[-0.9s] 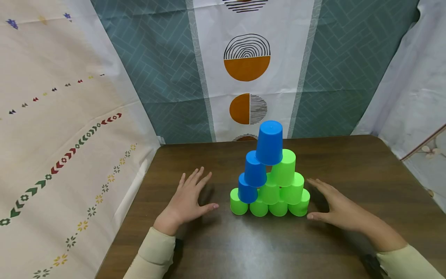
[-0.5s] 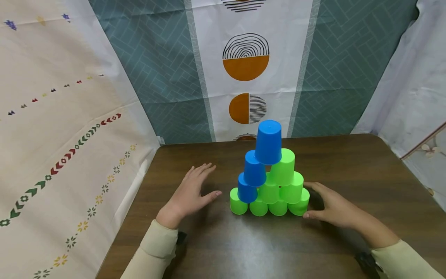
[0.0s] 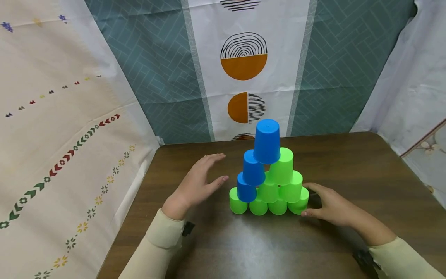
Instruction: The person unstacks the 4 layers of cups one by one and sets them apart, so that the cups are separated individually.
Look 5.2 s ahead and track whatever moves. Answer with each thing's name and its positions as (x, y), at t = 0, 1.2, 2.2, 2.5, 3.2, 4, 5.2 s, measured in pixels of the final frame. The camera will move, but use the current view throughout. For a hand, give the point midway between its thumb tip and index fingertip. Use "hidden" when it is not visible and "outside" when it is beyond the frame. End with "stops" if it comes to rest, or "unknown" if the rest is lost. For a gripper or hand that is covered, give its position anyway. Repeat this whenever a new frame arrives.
blue plastic cup: (267, 142) (267, 141) (194, 142) (184, 153) (179, 163) (183, 164) (183, 159)
left hand: (225, 167) (265, 141) (190, 142) (181, 153) (174, 164) (178, 166) (177, 150)

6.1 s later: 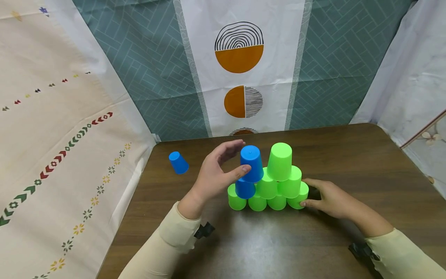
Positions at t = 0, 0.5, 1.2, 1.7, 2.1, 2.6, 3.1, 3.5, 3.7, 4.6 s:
blue plastic cup: (252, 164) (252, 163) (223, 146) (207, 151) (202, 156) (201, 159) (200, 159) (198, 159) (198, 159) hidden
left hand: (243, 154) (250, 159) (218, 140) (203, 146) (199, 150) (198, 154) (195, 154) (194, 154) (193, 153) (213, 136)

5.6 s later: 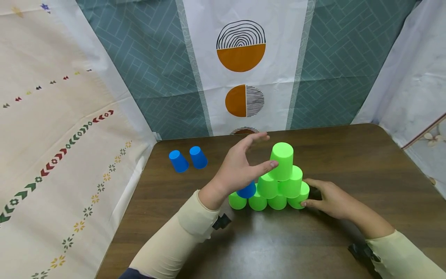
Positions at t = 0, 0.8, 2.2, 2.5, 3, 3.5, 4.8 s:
green plastic cup: (282, 161) (280, 159) (176, 165) (172, 169) (174, 173) stops
left hand: (270, 148) (279, 157) (172, 164) (168, 168) (168, 171) (168, 173) (180, 157)

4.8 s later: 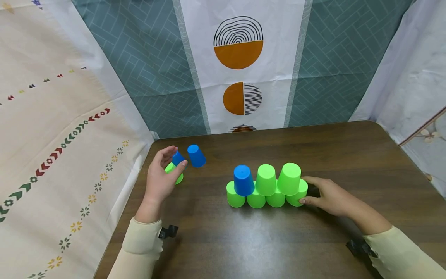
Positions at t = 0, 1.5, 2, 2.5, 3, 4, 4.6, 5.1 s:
blue plastic cup: (243, 181) (244, 179) (244, 179) (239, 172) (223, 167) (205, 169) (201, 173) (197, 171)
left hand: (178, 155) (242, 173) (241, 175) (234, 169) (217, 162) (200, 165) (196, 168) (191, 166)

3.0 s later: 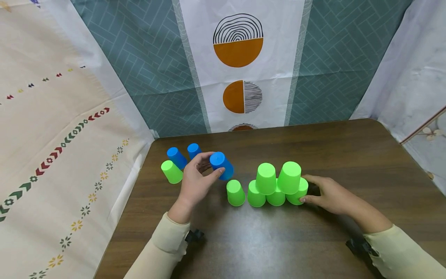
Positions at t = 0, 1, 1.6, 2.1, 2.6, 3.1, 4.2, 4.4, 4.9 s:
blue plastic cup: (222, 166) (205, 169) (201, 172) (196, 170) (194, 169) stops
left hand: (217, 161) (200, 164) (196, 167) (191, 165) (189, 164) (189, 163) (241, 160) (252, 165) (265, 172)

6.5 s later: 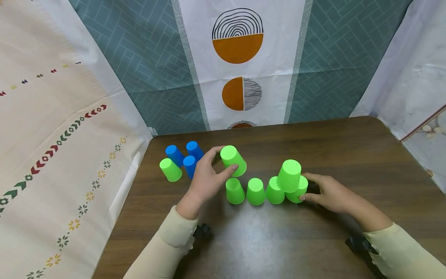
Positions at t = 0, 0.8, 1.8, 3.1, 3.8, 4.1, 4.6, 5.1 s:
green plastic cup: (233, 160) (196, 162) (168, 179) (165, 185) (164, 185) (167, 188) stops
left hand: (231, 158) (191, 160) (165, 175) (161, 182) (159, 178) (159, 172) (185, 160) (242, 163)

